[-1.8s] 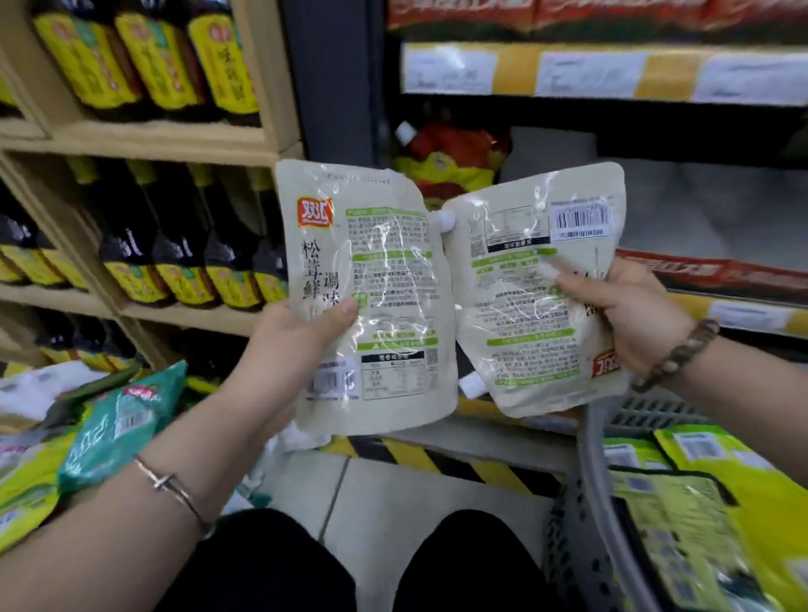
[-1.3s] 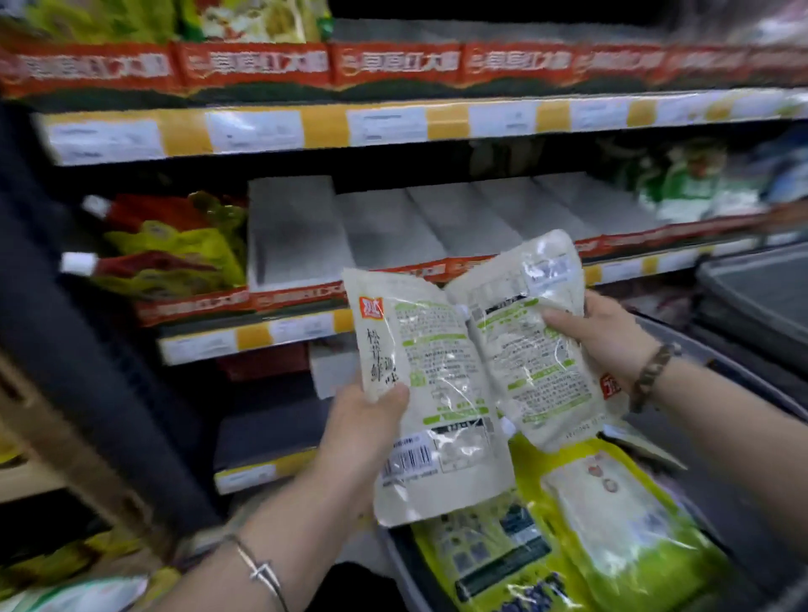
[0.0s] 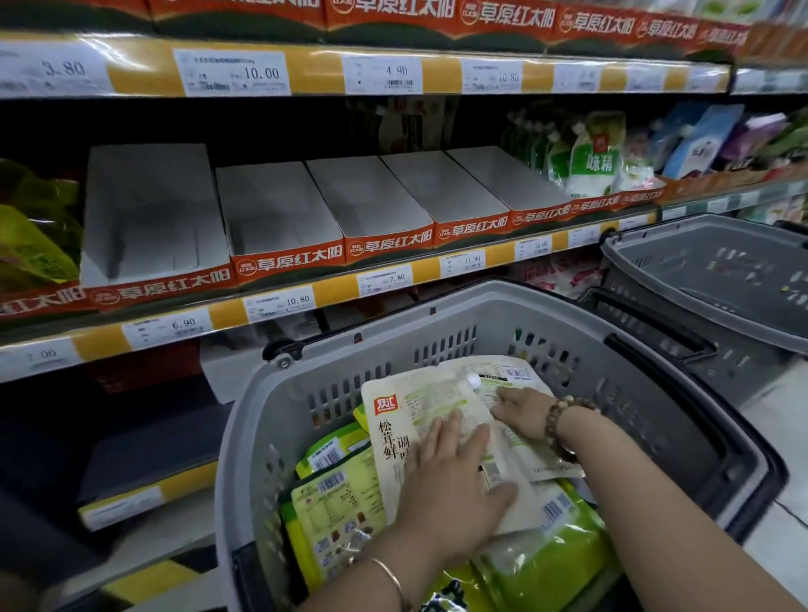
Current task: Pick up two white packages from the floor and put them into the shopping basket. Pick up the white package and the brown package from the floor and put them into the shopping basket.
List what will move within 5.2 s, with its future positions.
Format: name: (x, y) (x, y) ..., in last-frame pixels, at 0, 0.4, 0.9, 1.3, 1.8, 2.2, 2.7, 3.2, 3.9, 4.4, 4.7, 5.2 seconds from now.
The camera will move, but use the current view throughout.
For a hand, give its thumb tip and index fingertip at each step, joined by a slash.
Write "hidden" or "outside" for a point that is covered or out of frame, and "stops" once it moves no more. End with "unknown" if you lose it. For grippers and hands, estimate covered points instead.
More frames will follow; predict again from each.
white spouted seasoning pouch with green stripes: (444, 452) (442, 454) (441, 455) (426, 545) stops
white spouted seasoning pouch with green stripes: (515, 410) (507, 402) (506, 403) (512, 440) stops
left hand: (508, 470)/(480, 404) (501, 444)/(476, 401) (499, 441)/(471, 405) (362, 400)/(365, 371) outside outside outside outside outside outside outside outside
right hand: (488, 405)/(497, 390) (515, 440)/(491, 396) (481, 427)/(492, 400) (410, 365)/(414, 330) (14, 513)/(1, 462) outside outside outside outside outside outside outside

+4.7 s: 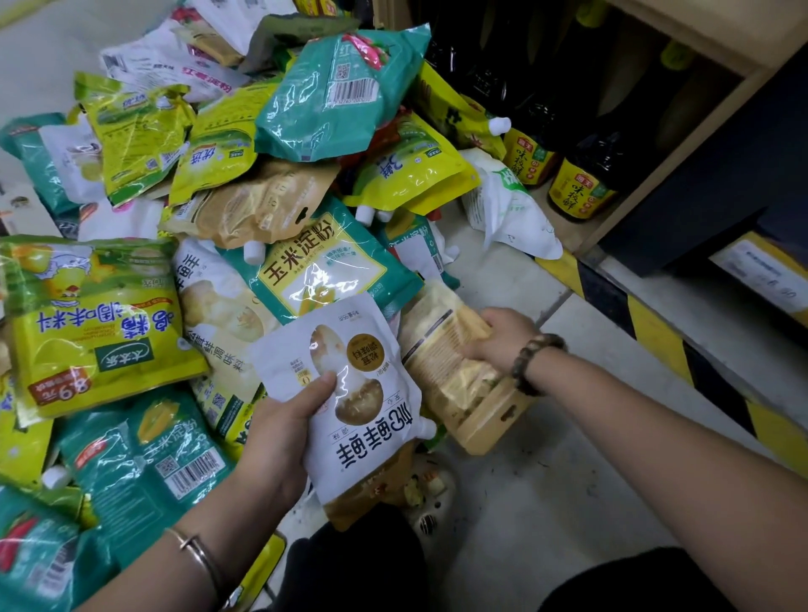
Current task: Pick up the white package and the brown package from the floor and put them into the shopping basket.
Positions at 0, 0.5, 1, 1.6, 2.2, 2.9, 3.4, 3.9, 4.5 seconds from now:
white package with mushroom picture: (343, 404) (435, 326) hidden hidden hidden hidden outside outside hidden
brown package: (457, 366) (619, 309) hidden hidden hidden hidden hidden hidden hidden
left hand: (335, 378)/(339, 367) (434, 276)/(437, 270) outside unknown
right hand: (457, 345)/(465, 333) (629, 293)/(641, 266) unknown

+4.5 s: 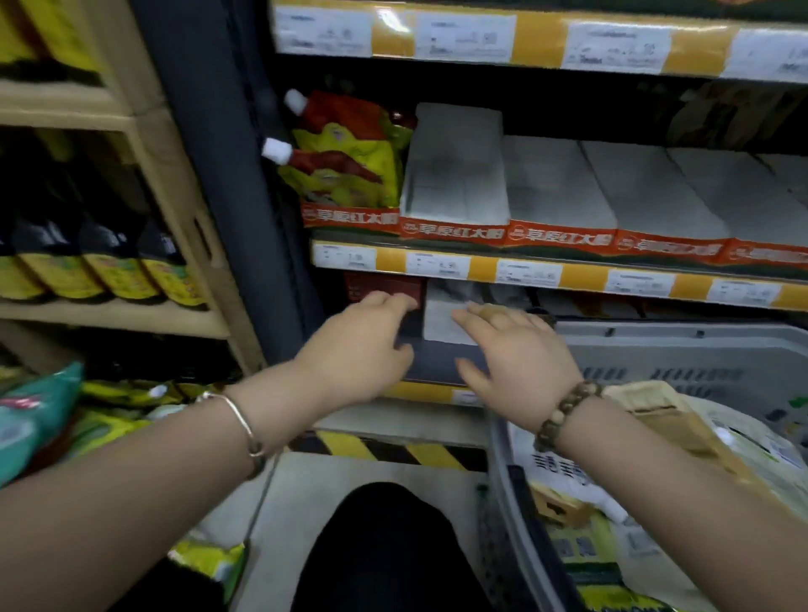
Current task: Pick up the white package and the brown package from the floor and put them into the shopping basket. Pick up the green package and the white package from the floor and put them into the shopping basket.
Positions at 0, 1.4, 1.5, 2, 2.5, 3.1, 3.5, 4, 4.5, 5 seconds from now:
green corn starch package: hidden outside outside outside outside outside (126, 540) (155, 493) (560, 422) (687, 436)
white starch package with pink lettering: hidden outside outside outside outside (179, 525) (253, 480) (312, 432) outside (805, 462)
left hand: (400, 335)/(404, 286) outside outside outside outside outside (110, 527)/(120, 524) (143, 436)/(192, 434) (517, 334)/(541, 337) (641, 369)/(648, 378)
right hand: (434, 350)/(429, 295) (59, 580)/(86, 566) (69, 581)/(78, 569) outside/(53, 599) outside/(54, 565) (194, 523)/(193, 511) (270, 467)/(263, 468) (326, 443)/(328, 448) outside outside

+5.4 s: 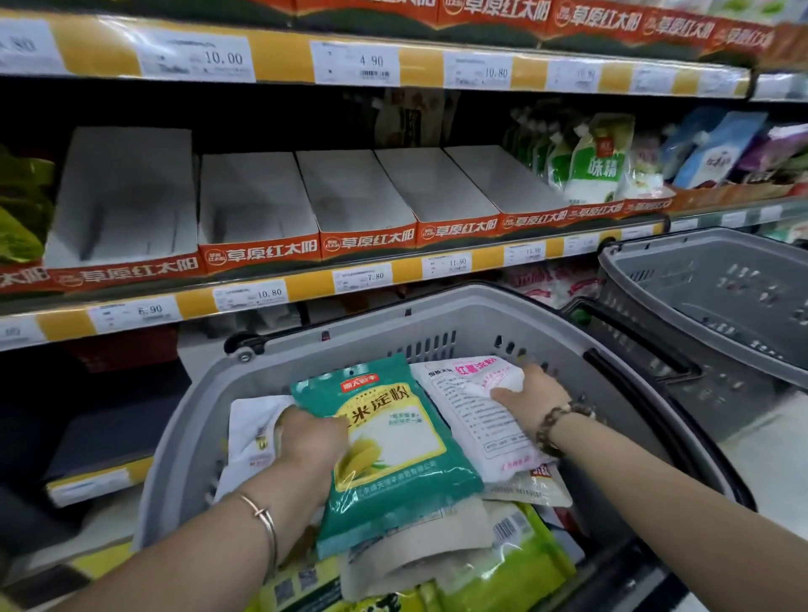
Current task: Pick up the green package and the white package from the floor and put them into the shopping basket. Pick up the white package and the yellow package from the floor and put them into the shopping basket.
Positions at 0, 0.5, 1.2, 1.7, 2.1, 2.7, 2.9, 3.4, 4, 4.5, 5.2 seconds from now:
green corn starch package: (385, 444) (391, 437) (373, 426) stops
white starch package with pink lettering: (482, 414) (481, 415) (468, 397) stops
left hand: (344, 419)/(329, 412) (420, 422)/(393, 375) (370, 415)/(371, 380) outside outside outside outside outside outside outside outside
right hand: (489, 386)/(514, 371) (449, 412)/(450, 377) (413, 393)/(409, 354) outside outside outside outside outside outside outside outside

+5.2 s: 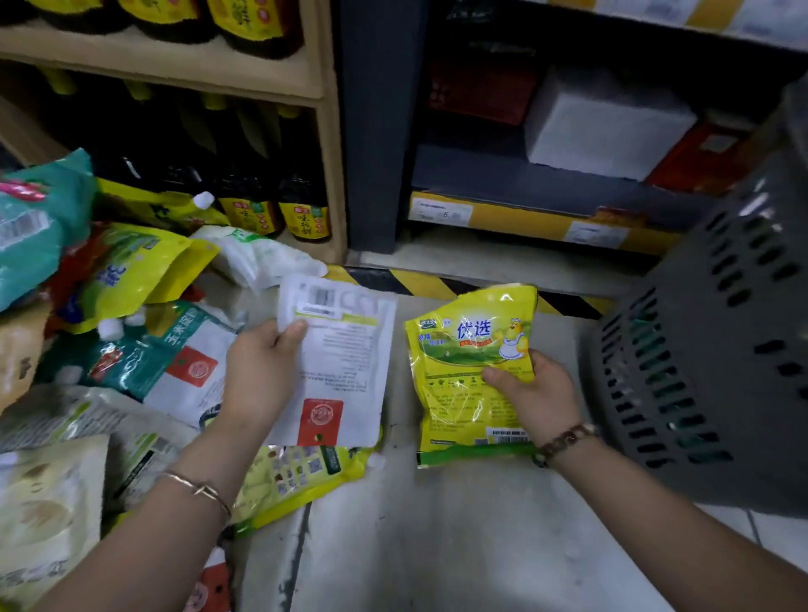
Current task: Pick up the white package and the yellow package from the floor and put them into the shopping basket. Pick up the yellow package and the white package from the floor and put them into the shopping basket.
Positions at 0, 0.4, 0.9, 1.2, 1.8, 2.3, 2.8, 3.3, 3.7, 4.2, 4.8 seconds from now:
yellow seasoning packet with chicken picture: (473, 374) (589, 228) outside outside outside outside outside outside stops
white packet with red label: (328, 363) (389, 248) outside outside outside outside outside outside stops
yellow spouted pouch with dark green trim: (297, 477) (297, 477) (297, 477) (297, 477) (297, 477) (297, 477) (297, 477) (297, 477) (297, 477) (297, 477) (282, 448)
left hand: (299, 312)/(296, 349) (324, 184)/(354, 202) outside outside outside outside outside outside outside (330, 338)/(294, 273) (213, 499)/(203, 467)
right hand: (487, 365)/(492, 349) (661, 192)/(695, 186) unknown

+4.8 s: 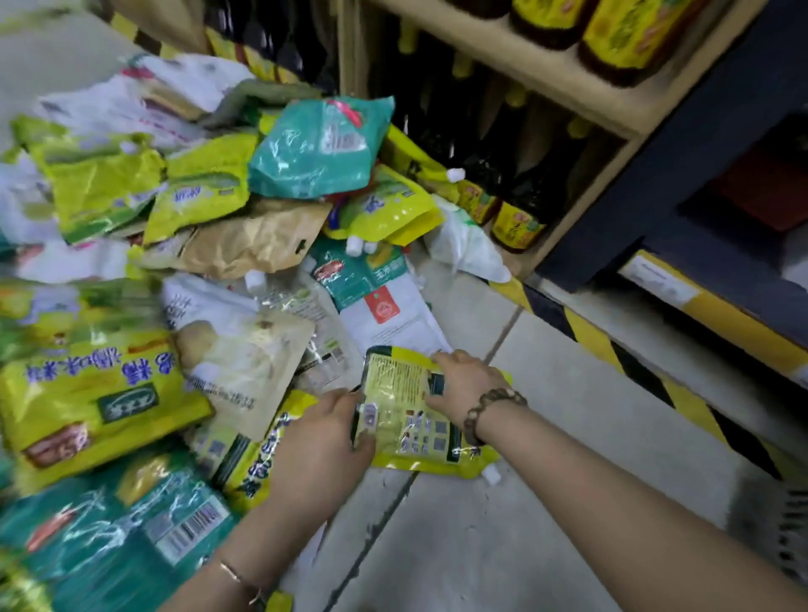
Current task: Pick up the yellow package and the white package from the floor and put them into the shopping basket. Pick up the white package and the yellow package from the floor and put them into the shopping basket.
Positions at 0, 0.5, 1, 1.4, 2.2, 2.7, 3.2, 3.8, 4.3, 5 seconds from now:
yellow spouted pouch with dark green trim: (429, 414) (433, 426) (400, 403) (352, 417) (500, 417) hidden outside outside hidden hidden
white packet with red label: (391, 322) (391, 322) (391, 322) (397, 326) (740, 445) hidden outside outside hidden hidden
left hand: (373, 424)/(369, 393) (381, 415)/(373, 382) (388, 410)/(383, 395) (358, 417)/(353, 406) (506, 417)/(498, 421) unknown
right hand: (422, 394)/(432, 352) (422, 402)/(433, 394) (430, 342)/(435, 343) (395, 343)/(415, 340) (652, 417)/(683, 431) unknown

